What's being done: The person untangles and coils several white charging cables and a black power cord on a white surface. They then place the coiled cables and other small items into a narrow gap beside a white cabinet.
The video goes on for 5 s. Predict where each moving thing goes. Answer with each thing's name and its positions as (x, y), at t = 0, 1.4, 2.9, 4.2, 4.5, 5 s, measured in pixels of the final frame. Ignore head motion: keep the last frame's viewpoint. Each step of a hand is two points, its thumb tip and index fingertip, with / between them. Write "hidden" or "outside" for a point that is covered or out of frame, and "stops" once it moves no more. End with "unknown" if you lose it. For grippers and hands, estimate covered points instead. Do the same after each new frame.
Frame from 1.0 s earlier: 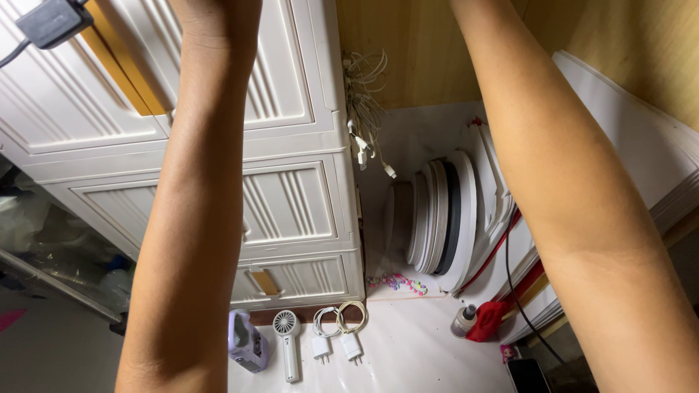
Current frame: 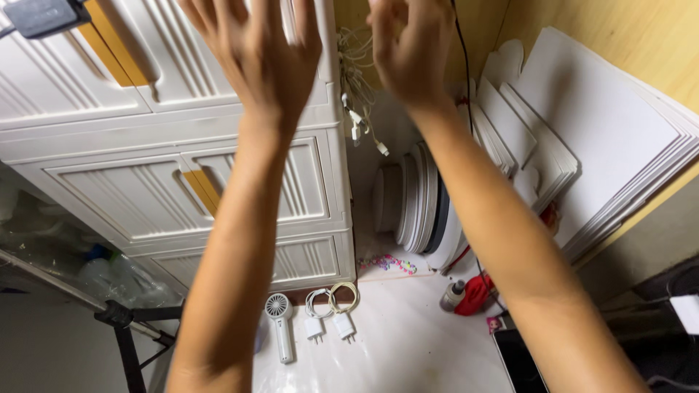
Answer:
lavender plastic device: (260, 336) (260, 336) (326, 315) (375, 216) (366, 195) (368, 192)
left hand: outside (294, 316)/(288, 302) (339, 325)/(319, 306) (379, 295)/(369, 270) (371, 288)/(364, 264) (367, 286)/(360, 262)
right hand: outside (332, 302)/(339, 274) (348, 333)/(351, 316) (372, 204)/(378, 198) (368, 182)/(368, 176) (368, 184)/(365, 174)

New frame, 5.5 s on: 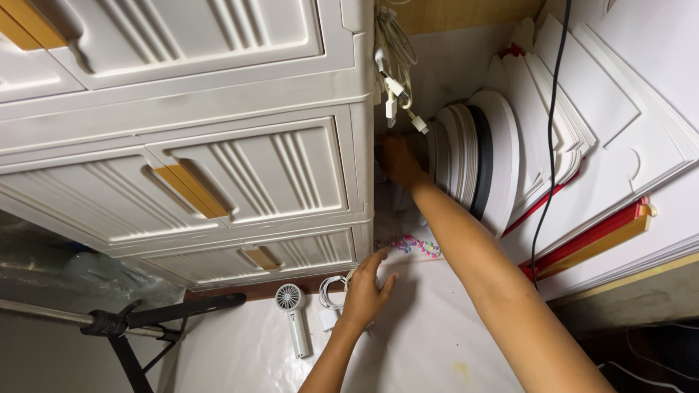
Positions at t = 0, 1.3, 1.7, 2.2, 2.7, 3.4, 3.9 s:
white handheld fan: (294, 313) (294, 313) (294, 313) (293, 295) (377, 295) (418, 279) (397, 217)
left hand: (394, 276)/(386, 250) (437, 295)/(428, 273) (340, 300)/(308, 272) (308, 303)/(289, 279) (386, 303)/(364, 276) (424, 302)/(406, 270) (406, 292)/(391, 256)
right hand: (379, 154)/(374, 143) (481, 300)/(483, 281) (468, 308)/(470, 290) (457, 318)/(457, 299) (433, 316)/(437, 288) (415, 297)/(422, 264) (394, 232)/(399, 195)

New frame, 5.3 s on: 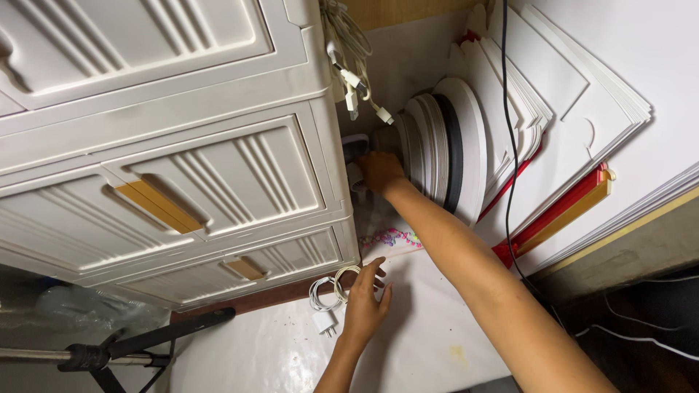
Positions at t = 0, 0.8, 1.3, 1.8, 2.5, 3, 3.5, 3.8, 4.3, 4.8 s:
red pouch: (505, 253) (505, 253) (505, 253) (486, 269) (467, 262) (398, 230) (359, 200) (359, 205) (360, 197) (364, 190)
small spray bottle: (472, 256) (472, 256) (472, 256) (471, 260) (444, 261) (389, 262) (375, 266) (376, 271) (374, 272) (383, 255)
left hand: (390, 287)/(383, 259) (396, 296)/(392, 273) (426, 299)/(423, 276) (478, 279)/(484, 249) (442, 268)/(452, 256) (385, 267)/(391, 252) (369, 268)/(373, 253) (369, 271)/(372, 257) (368, 270)/(370, 255) (379, 260)/(381, 243)
right hand: (358, 189)/(358, 165) (369, 180)/(361, 157) (412, 247)/(412, 225) (510, 271)/(505, 244) (494, 267)/(480, 255) (418, 228)/(404, 218) (370, 191)/(360, 180) (361, 191)/(354, 184) (373, 197)/(361, 174) (382, 270)/(375, 250)

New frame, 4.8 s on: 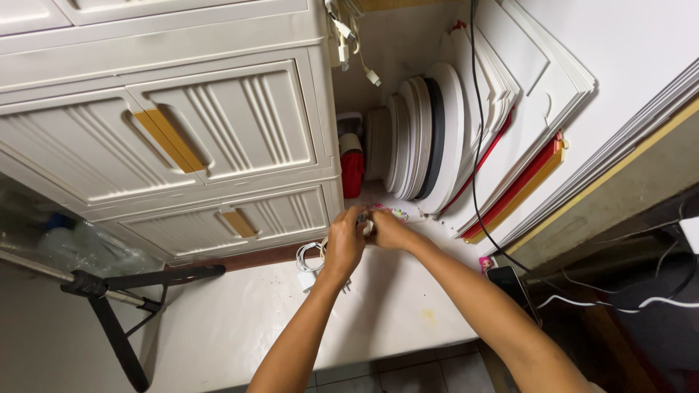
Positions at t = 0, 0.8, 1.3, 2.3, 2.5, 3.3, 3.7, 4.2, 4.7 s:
small spray bottle: (366, 226) (360, 187) (352, 193) stops
colorful bead necklace: (389, 211) (389, 211) (389, 211) (369, 214) (367, 224) (410, 273) (439, 295) (497, 333) (571, 370)
left hand: (361, 224)/(364, 207) (331, 230)/(330, 214) (331, 230)/(331, 218) (338, 244)/(338, 230) (345, 249)/(345, 235) (395, 254)/(398, 256) (381, 238)/(385, 247) (445, 273)/(445, 278) (515, 318)/(510, 313)
right hand: (364, 240)/(359, 221) (355, 195)/(364, 176) (346, 197)/(354, 184) (386, 223)/(374, 213) (388, 231)/(383, 227) (394, 254)/(399, 255) (430, 273)/(436, 276) (466, 287)/(466, 288) (518, 317)/(508, 311)

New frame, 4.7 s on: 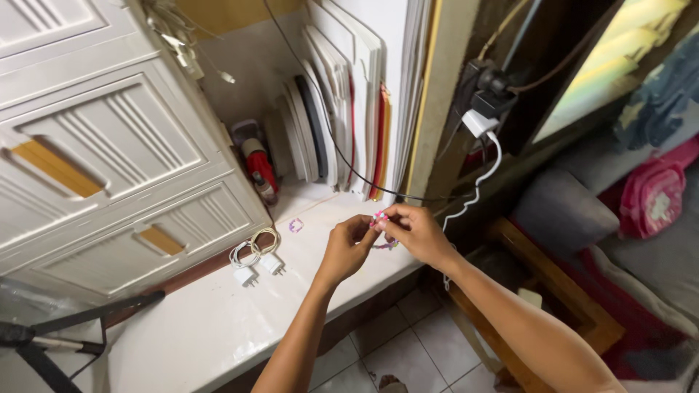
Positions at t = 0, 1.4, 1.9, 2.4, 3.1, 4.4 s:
colorful bead necklace: (381, 227) (636, 38) outside outside outside (547, 2)
left hand: (380, 225)/(382, 226) (553, 190)/(530, 155) (545, 192)/(526, 159) (544, 196)/(527, 166) (537, 206)/(527, 185) (393, 229)/(386, 218)
right hand: (381, 224)/(378, 224) (591, 28)/(588, 8) outside outside outside (410, 216)/(414, 217)

